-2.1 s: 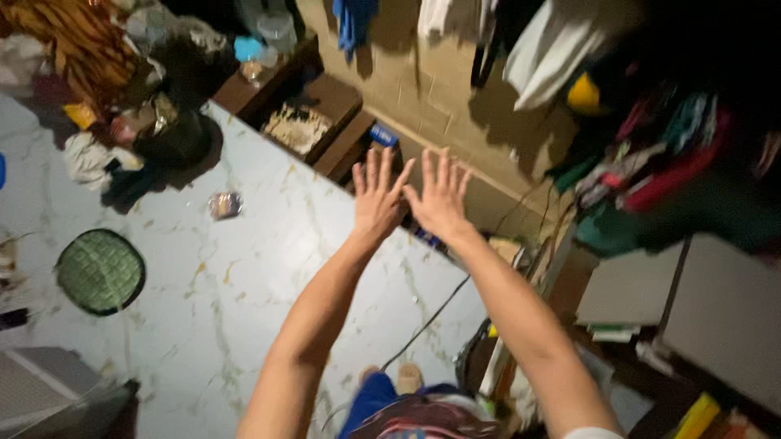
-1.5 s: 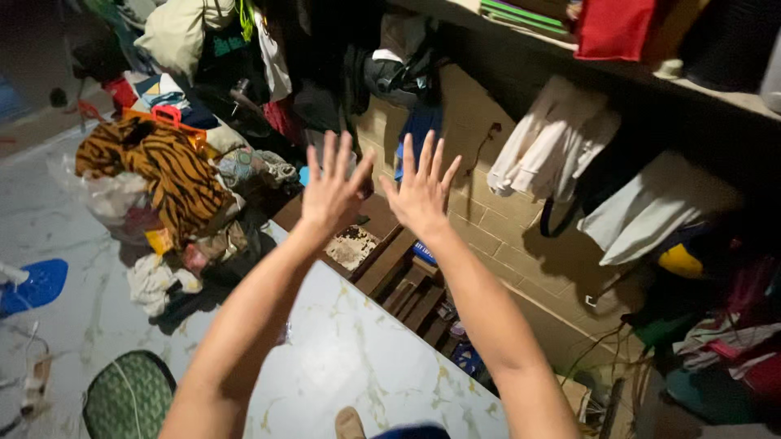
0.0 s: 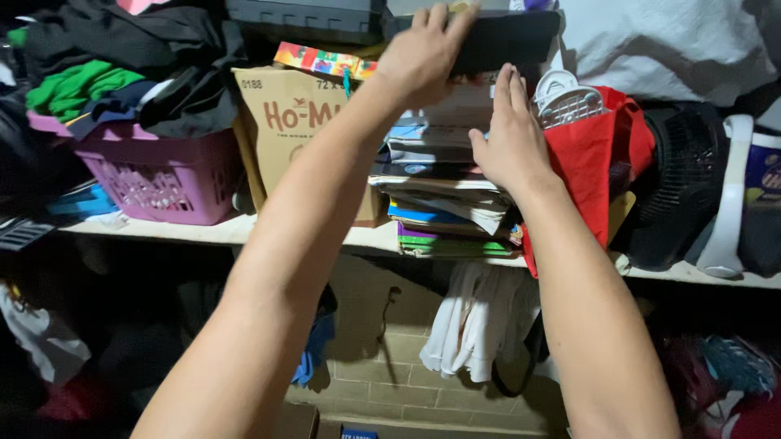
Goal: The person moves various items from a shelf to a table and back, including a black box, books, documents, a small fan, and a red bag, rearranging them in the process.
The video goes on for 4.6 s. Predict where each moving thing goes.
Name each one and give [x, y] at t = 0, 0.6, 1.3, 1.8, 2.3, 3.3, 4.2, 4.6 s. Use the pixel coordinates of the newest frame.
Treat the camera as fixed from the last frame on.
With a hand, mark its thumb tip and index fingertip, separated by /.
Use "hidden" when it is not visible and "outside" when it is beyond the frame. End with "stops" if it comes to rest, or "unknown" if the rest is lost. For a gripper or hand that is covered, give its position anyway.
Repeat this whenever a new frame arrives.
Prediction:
black Yves Saint Laurent box: [486, 40] [474, 34] [513, 91] [521, 136] [498, 173] outside outside outside
colorful patterned gift bag: [327, 61] [327, 61] [327, 61] [414, 60] [398, 92] hidden hidden hidden
left hand: [449, 81]/outside [417, 89]/[416, 34] [379, 124]/[397, 69] [391, 76]/[398, 56] [345, 146]/[333, 108] outside outside outside
right hand: [473, 135]/[510, 65] [475, 100]/[494, 77] [538, 124]/[529, 105] [529, 176]/[555, 163] [522, 223]/[513, 197] outside outside outside

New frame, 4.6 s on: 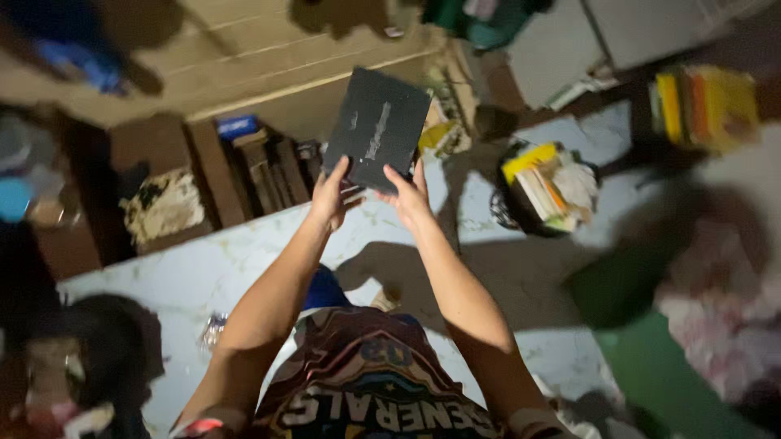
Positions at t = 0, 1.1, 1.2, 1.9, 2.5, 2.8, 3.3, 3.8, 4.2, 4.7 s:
black Yves Saint Laurent box: [376, 129] [547, 66] [546, 65] [517, 129] [488, 121] [491, 110] [491, 110] [496, 116] [502, 112] [502, 111]
bundle of old papers with a beige rag: [555, 191] [555, 191] [555, 191] [555, 191] [553, 57] [542, 59] [539, 73] [546, 80] [550, 80] [543, 88]
left hand: [339, 155]/[338, 155] [500, 122]/[501, 120] [501, 113]/[501, 117] [495, 165]/[490, 170] [473, 162]/[463, 164] [477, 153]/[462, 154] [477, 154]/[464, 152] [483, 163]/[469, 162] [492, 153]/[484, 155] [475, 167]/[460, 173]
right hand: [386, 168]/[405, 147] [526, 115]/[545, 96] [528, 118]/[546, 99] [532, 155]/[531, 132] [510, 129]/[506, 101] [512, 124]/[518, 93] [512, 128]/[522, 95] [523, 125]/[518, 99] [524, 121]/[519, 100] [518, 127]/[514, 108]

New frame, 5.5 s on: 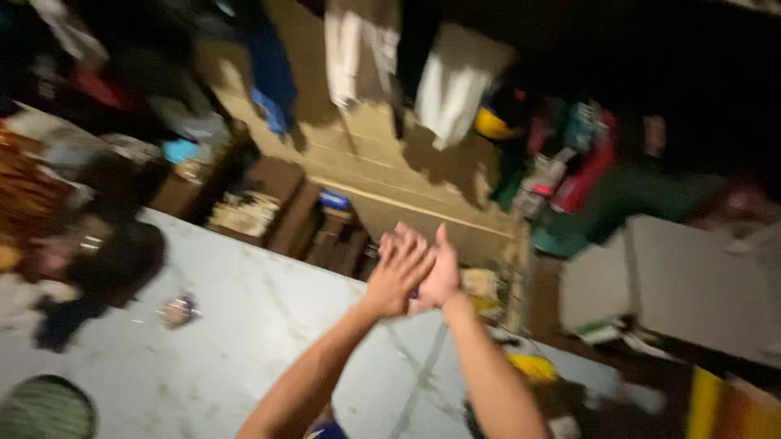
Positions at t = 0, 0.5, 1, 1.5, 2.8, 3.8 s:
left hand: [421, 292]/[431, 255] [293, 59]/outside outside outside outside outside
right hand: [445, 228]/[400, 227] outside outside outside outside outside

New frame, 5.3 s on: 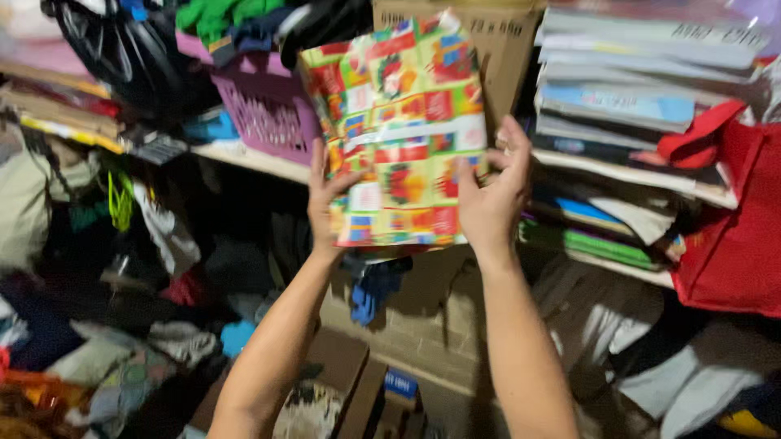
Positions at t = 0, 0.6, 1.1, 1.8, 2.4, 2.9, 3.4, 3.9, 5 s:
colorful patterned gift bag: [397, 140] [360, 219] [351, 280] [168, 214] outside [4, 95] [22, 93] outside hidden
translucent plastic bowl of items: hidden hidden hidden hidden outside [15, 16] [14, 36] outside hidden
left hand: [363, 187]/[360, 171] [270, 237]/[313, 228] [322, 277]/[292, 266] [134, 231]/[132, 216] outside outside outside [5, 83]/outside [376, 115]/[352, 56]
right hand: [459, 159]/[507, 119] [400, 234]/[400, 220] [380, 282]/[373, 279] [210, 191]/[205, 147] [37, 59]/[20, 45] [28, 13]/outside [22, 50]/[28, 34] [10, 69]/[7, 22] [390, 125]/[392, 54]

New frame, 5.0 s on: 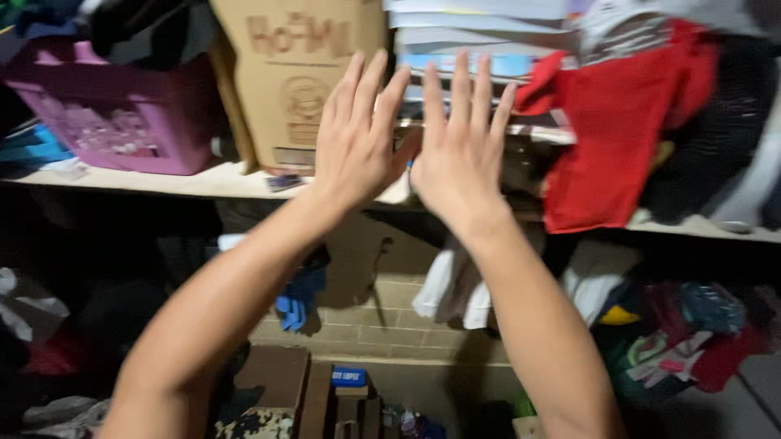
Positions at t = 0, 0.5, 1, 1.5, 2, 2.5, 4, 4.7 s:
stack of books with red science textbook on top: hidden outside outside outside [438, 21] [433, 79] [671, 437] [730, 426]
red tote bag: [616, 128] [616, 128] [607, 97] [597, 94] [589, 97] [563, 147] stops
left hand: [416, 130]/[400, 68] [455, 15]/outside [454, 26]/outside [414, 24]/outside [423, 91]/[449, 62] [423, 162]/[426, 163] outside [654, 437]/[661, 436]
right hand: [429, 139]/[434, 65] [469, 92]/[505, 12] [473, 83]/outside [501, 39]/outside [534, 27]/outside [465, 110]/[460, 93] outside outside/[766, 428]

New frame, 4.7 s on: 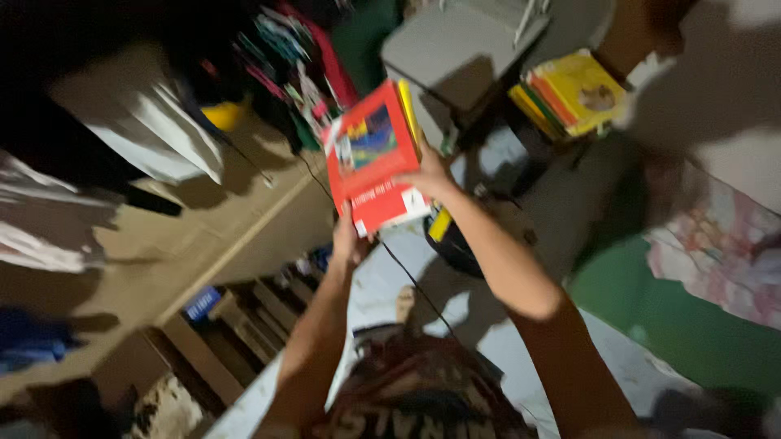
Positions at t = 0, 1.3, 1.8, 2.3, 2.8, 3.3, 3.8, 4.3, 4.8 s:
stack of books with red science textbook on top: [376, 159] [631, 43] [647, 42] [647, 42] hidden hidden hidden hidden hidden
left hand: [348, 207]/[361, 196] [612, 93]/[599, 94] [589, 73]/[556, 70] [404, 129]/[381, 95] [188, 130]/[99, 102] outside outside outside outside
right hand: [397, 178]/[422, 123] [662, 87]/[659, 42] [581, 79]/[571, 62] [403, 49]/[376, 79] [92, 62]/[62, 35] outside outside outside outside

